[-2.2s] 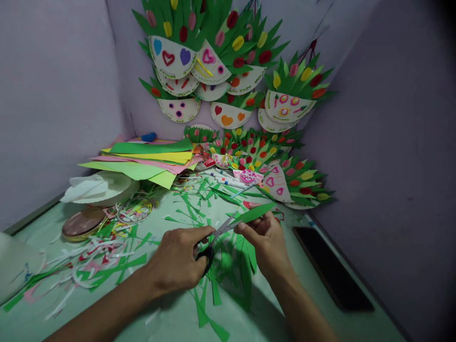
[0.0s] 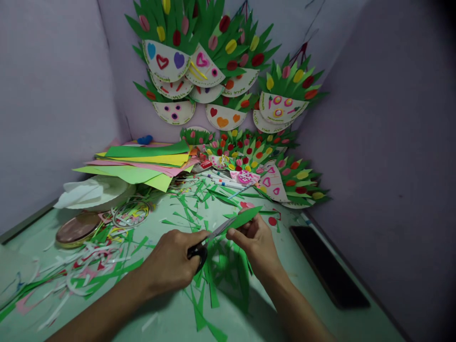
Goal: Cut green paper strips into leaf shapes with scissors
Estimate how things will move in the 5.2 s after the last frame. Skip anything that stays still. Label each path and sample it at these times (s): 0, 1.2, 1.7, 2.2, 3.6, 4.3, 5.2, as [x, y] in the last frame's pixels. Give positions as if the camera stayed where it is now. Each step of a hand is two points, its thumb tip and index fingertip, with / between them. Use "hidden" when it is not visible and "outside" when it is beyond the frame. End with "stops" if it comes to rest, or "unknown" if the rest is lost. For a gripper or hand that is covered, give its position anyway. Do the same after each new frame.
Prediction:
green paper leaf: [244, 219] [237, 221] [236, 222] [235, 224] [229, 229] [226, 232] [222, 237]
left hand: [197, 255]/[211, 253] [199, 257]/[212, 259] [201, 256]/[212, 255] [199, 257]/[208, 262] [199, 258]/[213, 257] [199, 258]/[208, 262] [198, 258]/[210, 258]
right hand: [228, 229]/[241, 221] [232, 224]/[243, 210] [229, 225]/[241, 213] [234, 221]/[246, 210] [227, 228]/[240, 218] [226, 228]/[240, 217] [231, 226]/[243, 217]

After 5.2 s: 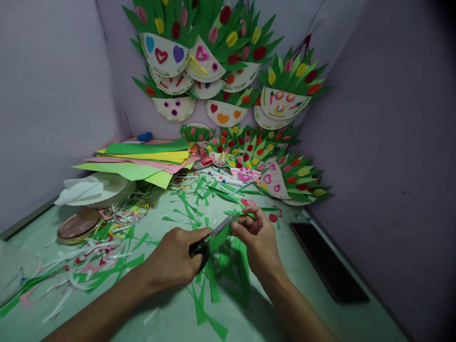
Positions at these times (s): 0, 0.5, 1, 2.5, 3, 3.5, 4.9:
black-handled scissors: [208, 238] [208, 239] [208, 239] [197, 224] [176, 223] [151, 221] [151, 221]
green paper leaf: [222, 234] [221, 235] [221, 236] [224, 239] [249, 239] [266, 240] [266, 240]
left hand: [199, 254]/[211, 254] [198, 254]/[212, 253] [197, 255]/[211, 257] [195, 238]/[200, 239] unknown

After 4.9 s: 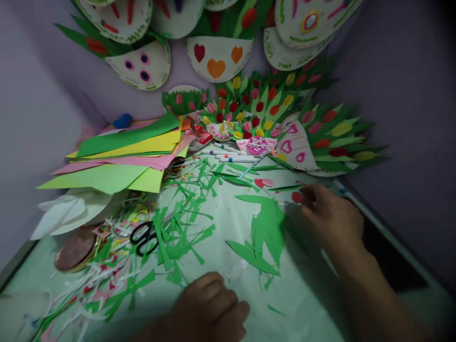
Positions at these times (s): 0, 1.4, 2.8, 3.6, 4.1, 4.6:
green paper leaf: [251, 256] [247, 280] outside [263, 253] [260, 253] [258, 253]
left hand: [242, 317]/[243, 311] [225, 288]/[247, 277] [222, 264]/[231, 257] [254, 254]/[264, 252] [248, 257]/[258, 261] [245, 256]/[256, 263]
right hand: [305, 198]/[302, 194] [282, 210]/[276, 208] [280, 331]/outside [291, 259]/[279, 264] [279, 253]/[268, 249] [270, 253]/[266, 250]

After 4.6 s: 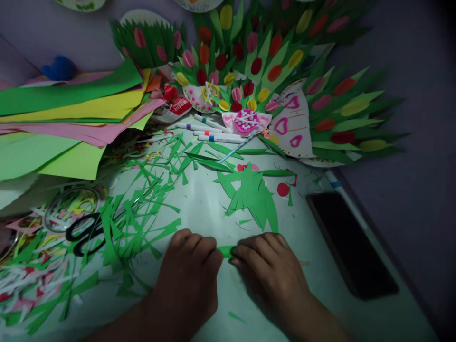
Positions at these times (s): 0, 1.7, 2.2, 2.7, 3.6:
green paper leaf: [270, 208] [270, 208] [267, 206] [238, 238] [229, 247]
green paper leaf: [226, 251] [222, 245] [215, 214] [208, 185] [208, 185]
left hand: [208, 260]/[220, 266] [195, 244]/[195, 253] unknown
right hand: [237, 257]/[233, 252] [272, 241]/[274, 249] [281, 211]/[286, 217] [273, 252]/[259, 256] [243, 254]/[239, 252]

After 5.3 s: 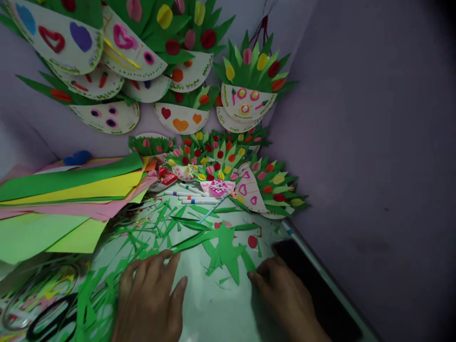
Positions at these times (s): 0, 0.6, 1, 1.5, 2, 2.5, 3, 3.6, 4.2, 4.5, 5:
green paper leaf: [247, 260] [248, 263] [263, 255] [207, 319] [207, 322] [206, 324] [207, 324] [211, 321] [186, 244] [188, 240] [188, 240]
green paper leaf: hidden hidden hidden hidden hidden [224, 245] [224, 245] [224, 245] [221, 238] [221, 237] [205, 321]
right hand: [256, 270]/[260, 278] [255, 273]/[259, 276] [270, 267]/[272, 267] [218, 320]/[210, 332] [218, 332]/[208, 330] [220, 327]/[214, 324] [220, 318]/[220, 321] [237, 308]/[244, 318] [217, 238]/[227, 237] [223, 240]/[229, 246] [220, 324]/[210, 331]

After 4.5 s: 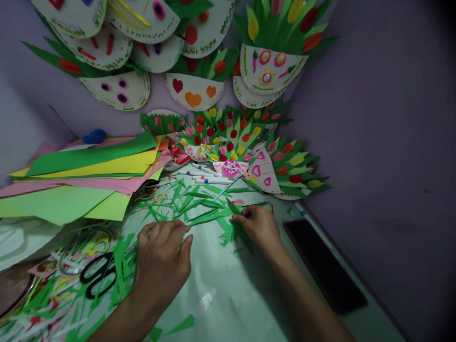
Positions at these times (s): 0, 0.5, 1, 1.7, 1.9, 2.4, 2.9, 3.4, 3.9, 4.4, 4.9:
green paper leaf: [236, 213] [224, 281] [222, 279] [220, 276] [219, 276] [225, 274] [215, 218] [204, 209] stops
green paper leaf: hidden [242, 223] [242, 223] [242, 223] [242, 223] [242, 223] [242, 223] [240, 217] [226, 278] [225, 286] [225, 287]
left hand: [188, 236]/[192, 230] [210, 297]/[222, 290] [208, 292]/[220, 294] [212, 279]/[212, 289] [211, 276]/[210, 284] [202, 277]/[204, 285] [201, 227]/[206, 220] [207, 242]/[213, 227] [210, 281]/[222, 270] [210, 297]/[223, 299] [211, 284]/[216, 298]
right hand: [237, 216]/[244, 222] [237, 284]/[228, 288] [236, 289]/[227, 284] [234, 276]/[236, 280] [232, 274]/[238, 280] [249, 269]/[259, 279] [244, 210]/[238, 208] [240, 208]/[240, 207] [246, 281]/[232, 278] [241, 293]/[228, 290] [238, 288]/[235, 288]

